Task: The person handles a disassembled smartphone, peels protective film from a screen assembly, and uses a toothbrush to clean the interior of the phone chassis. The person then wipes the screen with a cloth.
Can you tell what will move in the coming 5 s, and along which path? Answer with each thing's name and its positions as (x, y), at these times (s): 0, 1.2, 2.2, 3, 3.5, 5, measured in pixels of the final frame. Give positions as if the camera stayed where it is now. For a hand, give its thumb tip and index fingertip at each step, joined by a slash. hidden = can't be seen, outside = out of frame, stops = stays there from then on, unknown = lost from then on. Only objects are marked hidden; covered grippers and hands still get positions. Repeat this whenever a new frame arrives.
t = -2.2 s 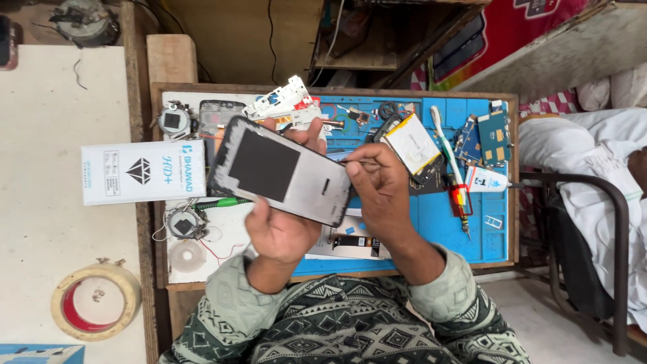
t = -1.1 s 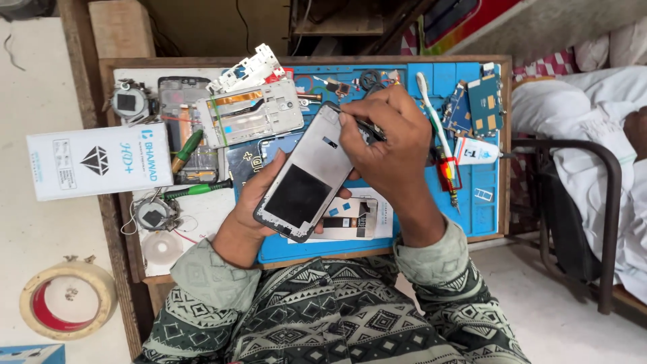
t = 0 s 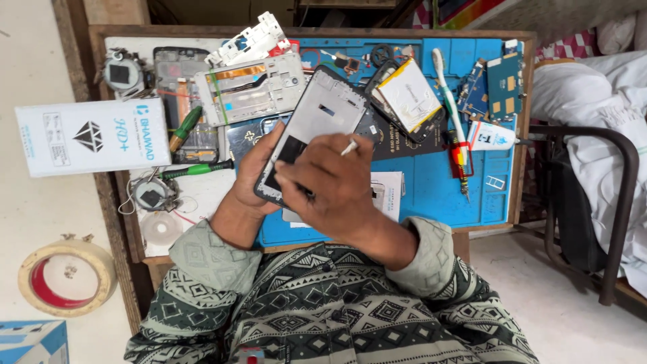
grey phone chassis frame with black patch: (311, 136) (313, 131) (322, 143) (330, 175) (346, 169) (330, 186)
small metal scraper blade: hidden hidden hidden hidden (397, 91) (392, 113)
left hand: (275, 128)/(310, 136) (281, 120)/(328, 125) (293, 127)/(335, 140) (300, 150)/(337, 125) (301, 120)/(371, 124) (318, 142)/(369, 155)
right hand: (281, 174)/(281, 168) (274, 202)/(268, 197) (289, 175)/(291, 170) (349, 108)/(356, 101) (399, 98)/(405, 91) (395, 125)/(401, 119)

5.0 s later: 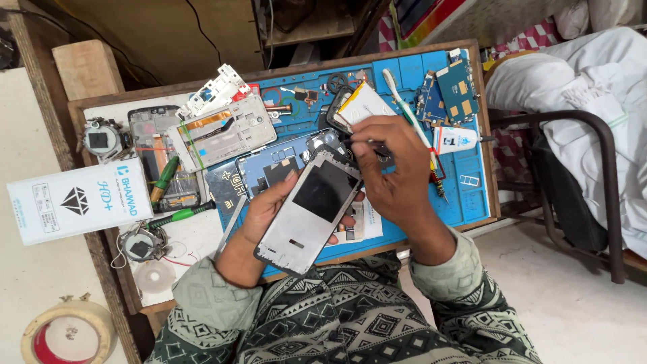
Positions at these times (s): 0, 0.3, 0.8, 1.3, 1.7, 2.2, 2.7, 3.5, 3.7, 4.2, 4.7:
grey phone chassis frame with black patch: (309, 210) (311, 209) (310, 208) (302, 182) (293, 184) (291, 188) (295, 178) stops
left hand: (292, 172)/(342, 176) (290, 175)/(336, 175) (290, 174)/(331, 178) (276, 157)/(319, 157) (266, 153)/(313, 144) (242, 163)/(290, 132) (247, 171)/(295, 140) (250, 176)/(304, 141) (251, 178)/(305, 143) (245, 179)/(301, 138) (246, 177)/(301, 138)
right hand: (351, 147)/(355, 141) (332, 157)/(337, 146) (325, 157)/(331, 149) (271, 232)/(269, 228) (268, 245)/(259, 244) (314, 174)/(317, 164) (270, 179)/(273, 171) (277, 183)/(280, 176) (277, 184)/(281, 178) (268, 193)/(270, 185) (272, 186)/(274, 180)

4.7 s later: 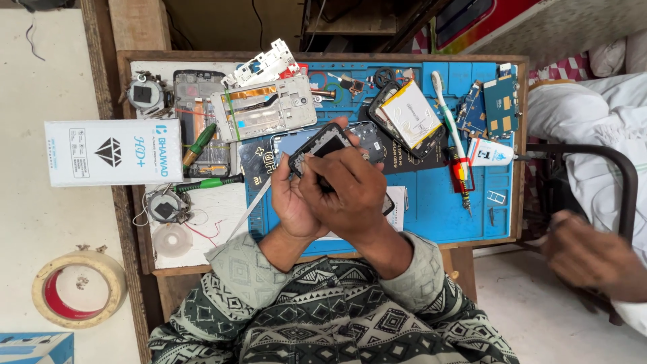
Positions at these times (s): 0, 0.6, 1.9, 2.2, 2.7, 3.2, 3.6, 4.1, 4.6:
grey phone chassis frame with black patch: (330, 165) (327, 167) (318, 184) (305, 176) (307, 189) (320, 204) (318, 187) (303, 149) (329, 152)
white and green toothbrush: (448, 115) (448, 115) (448, 115) (448, 115) (448, 115) (441, 122) (493, 122) (318, 190) (335, 156)
left hand: (279, 152)/(340, 123) (277, 154)/(338, 123) (265, 132)/(337, 120) (237, 128)/(315, 109) (252, 126)/(332, 124) (271, 138)/(358, 127) (266, 130)/(341, 115) (223, 104)/(306, 56) (253, 98)/(332, 51)
right hand: (306, 166)/(311, 159) (301, 168)/(307, 161) (332, 242)/(317, 224) (394, 230)/(390, 225) (456, 166)/(461, 163) (442, 143)/(453, 140) (466, 146)/(478, 137) (339, 211)/(337, 183) (359, 192)/(361, 163)

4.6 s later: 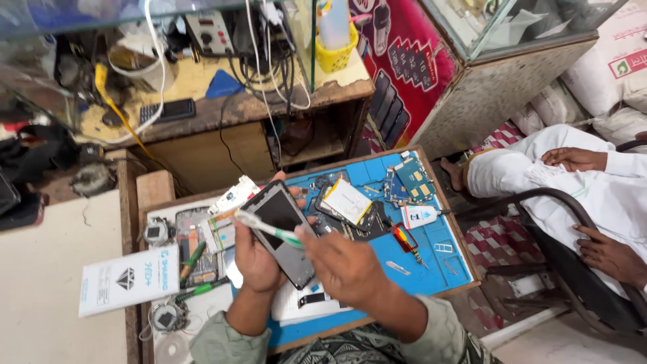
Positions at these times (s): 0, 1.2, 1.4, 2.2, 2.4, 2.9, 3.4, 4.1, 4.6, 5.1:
grey phone chassis frame with black patch: (282, 235) (284, 214) (276, 206) (284, 219) (292, 225) (312, 244) (314, 231) (313, 233) (308, 236) (293, 232)
white and green toothbrush: (278, 234) (344, 228) (377, 262) (429, 227) (411, 228) (416, 246) stops
left hand: (220, 210)/(271, 172) (274, 201)/(274, 158) (267, 196)/(265, 150) (209, 198)/(286, 167) (229, 199)/(300, 171) (268, 210)/(318, 187) (272, 218)/(310, 182) (274, 221)/(302, 184) (268, 226)/(300, 186) (242, 222)/(281, 182)
right hand: (318, 262)/(308, 237) (364, 246)/(357, 228) (394, 272)/(384, 258) (436, 240)/(442, 234) (417, 237)/(423, 234) (332, 218)/(329, 209) (327, 214)/(323, 203) (320, 209)/(319, 202) (321, 208)/(318, 204) (315, 211)/(312, 200)

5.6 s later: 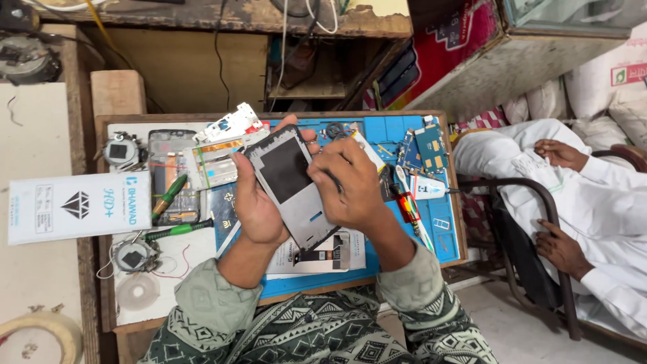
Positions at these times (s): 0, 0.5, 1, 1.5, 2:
left hand: (230, 151)/(288, 119) (226, 150)/(307, 122) (242, 153)/(308, 127) (252, 153)/(310, 126) (235, 154)/(302, 125)
right hand: (322, 172)/(321, 171) (386, 176)/(384, 162) (290, 201)/(292, 185) (294, 193)/(300, 181) (289, 194)/(287, 181)

